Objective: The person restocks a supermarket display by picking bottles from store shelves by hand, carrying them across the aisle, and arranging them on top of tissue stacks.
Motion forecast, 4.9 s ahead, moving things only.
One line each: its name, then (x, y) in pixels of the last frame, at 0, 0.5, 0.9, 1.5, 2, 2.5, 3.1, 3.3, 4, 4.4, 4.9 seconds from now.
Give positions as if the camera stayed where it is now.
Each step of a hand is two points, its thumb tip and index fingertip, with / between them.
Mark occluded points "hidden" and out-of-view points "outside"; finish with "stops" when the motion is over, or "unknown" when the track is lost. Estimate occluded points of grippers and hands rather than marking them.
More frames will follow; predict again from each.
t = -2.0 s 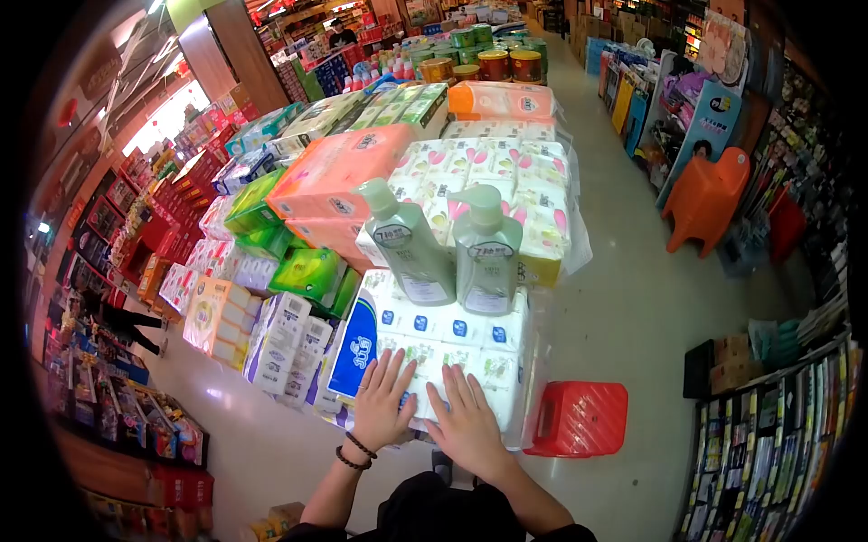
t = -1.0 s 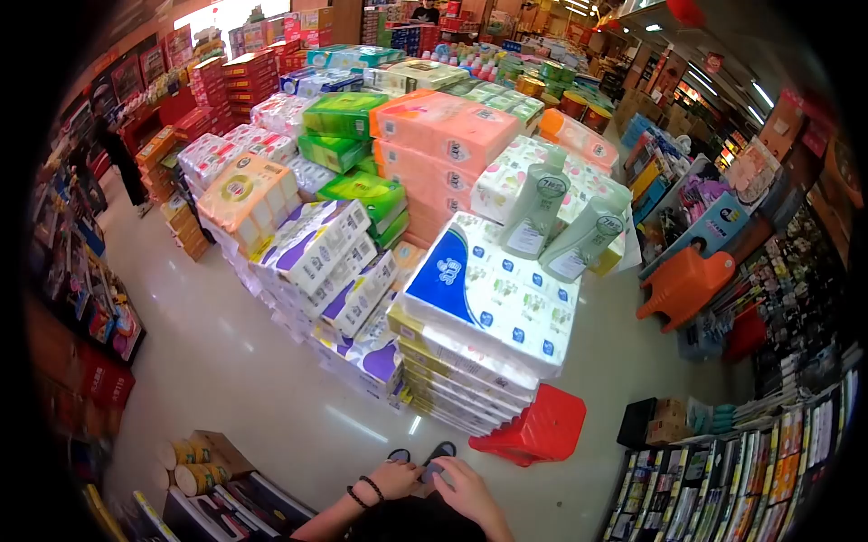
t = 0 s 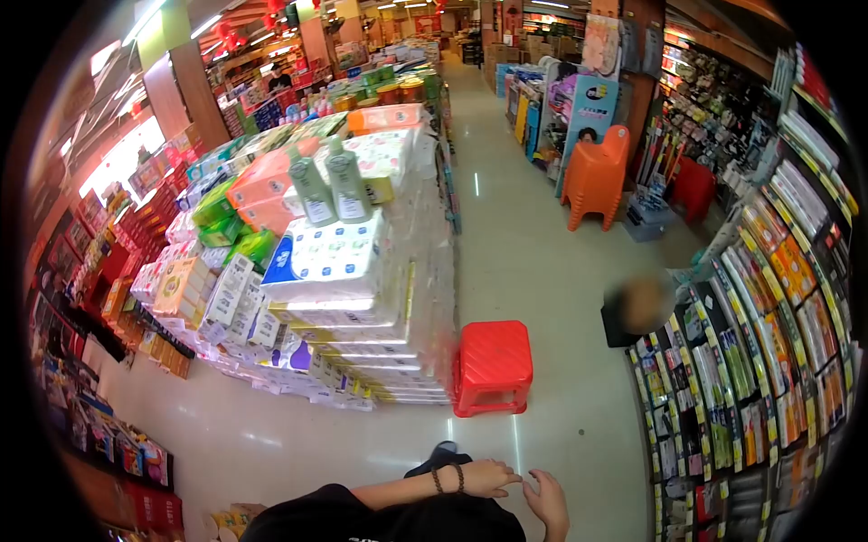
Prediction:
left hand: (503, 495)/(518, 479) (581, 509)/(593, 502) (669, 507)/(678, 504) outside unknown
right hand: (525, 484)/(533, 473) (589, 506)/(597, 498) (667, 528)/(672, 525) outside unknown

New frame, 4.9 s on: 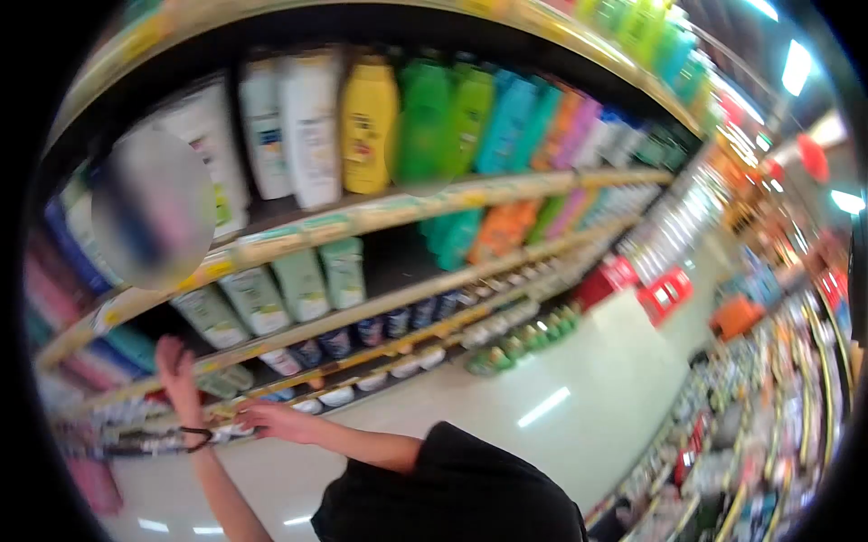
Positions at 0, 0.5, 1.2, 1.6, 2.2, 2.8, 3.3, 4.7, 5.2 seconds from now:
pale green pump bottle: hidden hidden (195, 292) (182, 311) (190, 372) (413, 487) (537, 506) (696, 347) (704, 316)
left hand: (187, 356)/(168, 336) (190, 272)/(189, 263) (191, 270)/(184, 257) (179, 294)/(179, 282) (196, 384)/(188, 362) (409, 522)/(404, 486) (512, 517)/(527, 492) (699, 348)/(698, 346) (706, 315)/(706, 315)
right hand: (250, 405)/(238, 409) (232, 392)/(226, 397) (205, 410)/(200, 410) (199, 405)/(196, 404) (222, 441)/(226, 425) (406, 514)/(419, 484) (558, 508)/(559, 509) (700, 347)/(693, 353) (707, 316)/(703, 321)

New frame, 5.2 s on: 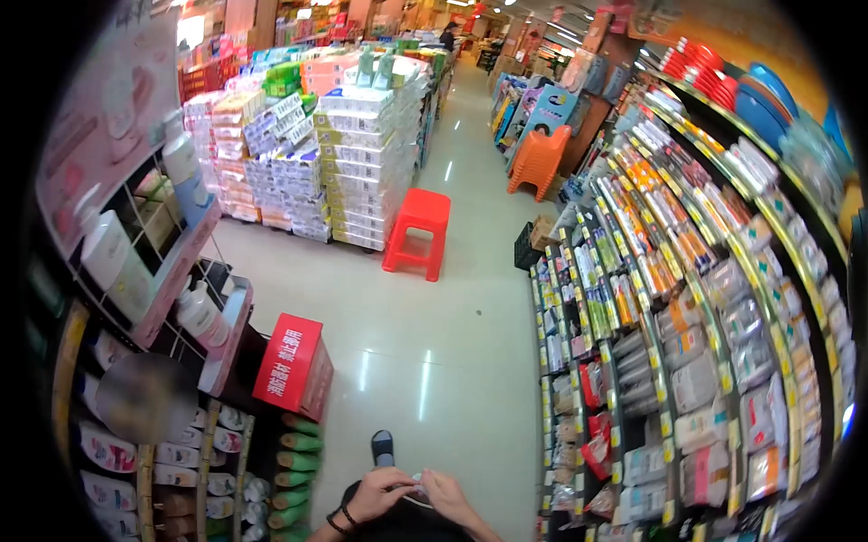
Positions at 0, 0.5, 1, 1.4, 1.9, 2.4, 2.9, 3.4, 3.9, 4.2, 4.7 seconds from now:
pale green pump bottle: (412, 486) (432, 296) (442, 189) (410, 135) (352, 119) (326, 87) (339, 62) (344, 70) (351, 70) stops
left hand: (413, 488)/(413, 483) (423, 318)/(426, 308) (422, 204)/(422, 200) (409, 160)/(401, 147) (359, 149)/(351, 144) (332, 101)/(327, 101) (342, 74)/(340, 71) (343, 84)/(344, 79) stops
right hand: (424, 472)/(419, 486) (432, 309)/(425, 317) (433, 213)/(433, 199) (407, 154)/(407, 144) (352, 117)/(349, 115) (339, 105)/(345, 97) (345, 86)/(347, 83) (342, 87)/(342, 85) stops

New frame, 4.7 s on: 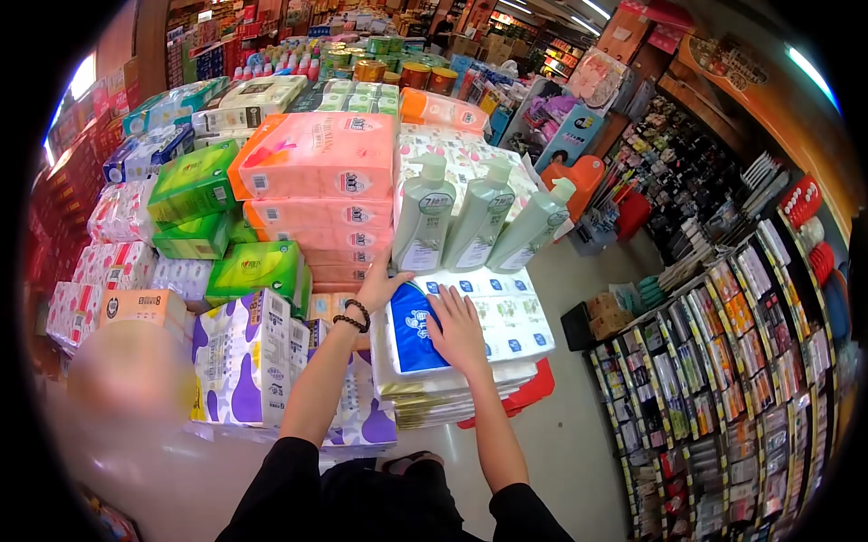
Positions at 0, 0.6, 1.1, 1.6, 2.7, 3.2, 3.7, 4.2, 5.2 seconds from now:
left hand: (411, 276)/(401, 241) (410, 272)/(399, 243) (408, 273)/(400, 245) (407, 306)/(398, 275) (615, 434)/(621, 420) (634, 443)/(637, 434) (682, 457)/(685, 453) (692, 517)/(692, 519) (702, 541)/outside
right hand: (430, 318)/(433, 295) (429, 317)/(433, 294) (432, 318)/(436, 297) (437, 315)/(441, 300) (587, 470)/(586, 466) (610, 498)/(608, 496) (673, 487)/(673, 486) (688, 526)/(686, 526) outside

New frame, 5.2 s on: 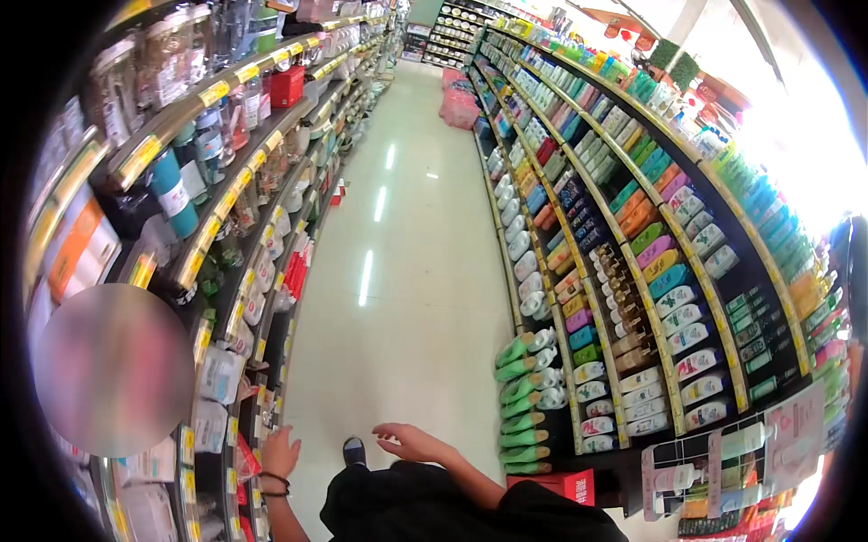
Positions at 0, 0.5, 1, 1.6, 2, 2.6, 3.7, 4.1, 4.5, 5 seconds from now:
left hand: (300, 443)/(290, 427) (397, 325)/(404, 318) (455, 212)/(459, 208) (454, 167)/(456, 165) (528, 177)/(532, 178) (552, 173)/(556, 173) (594, 153)/(596, 154) (595, 153)/(597, 154) (589, 150)/(589, 151) (577, 134)/(581, 130)
right hand: (380, 442)/(376, 432) (394, 330)/(391, 331) (464, 220)/(458, 220) (517, 181)/(512, 180) (547, 191)/(545, 190) (583, 186)/(581, 185) (565, 150)/(562, 150) (558, 148)/(557, 149) (536, 144)/(537, 146) (531, 138)/(532, 139)

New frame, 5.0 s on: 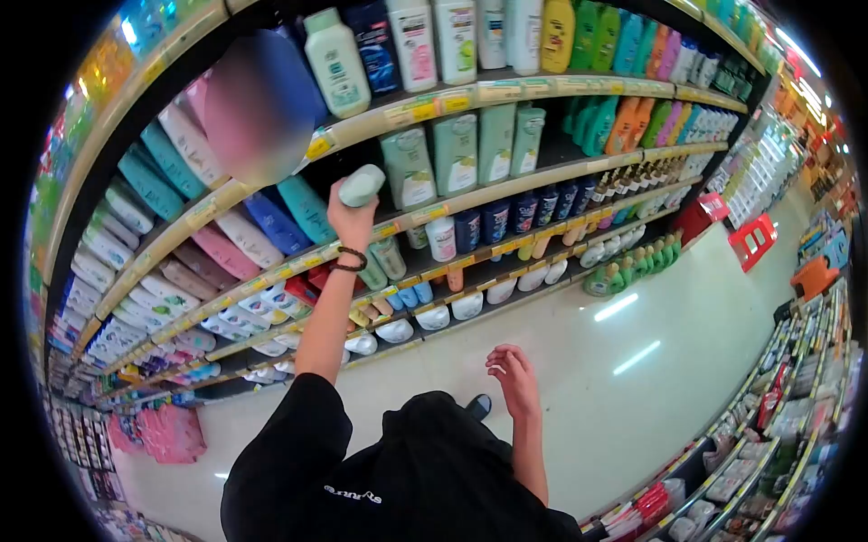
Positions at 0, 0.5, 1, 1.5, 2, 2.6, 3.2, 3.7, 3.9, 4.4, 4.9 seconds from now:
pale green pump bottle with lime label: (361, 187) (437, 368) (571, 425) (690, 440) (761, 368) (797, 318) (807, 273) (801, 199) (798, 187) (795, 209) (795, 193)
left hand: (374, 195)/(353, 179) (439, 380)/(434, 351) (556, 432)/(571, 411) (664, 444)/(677, 424) (737, 366)/(739, 362) (775, 299)/(772, 309) (792, 269)/(789, 266) (801, 206)/(797, 202) (797, 194)/(793, 190) (792, 207)/(788, 204) (793, 191)/(788, 189)
right hand: (509, 353)/(498, 350) (448, 398)/(470, 352) (568, 429)/(576, 419) (712, 439)/(712, 438) (783, 382)/(778, 379) (820, 323)/(817, 326) (824, 280)/(820, 274) (800, 236)/(799, 232) (800, 225)/(798, 223) (795, 209)/(793, 211) (797, 196)/(794, 195)

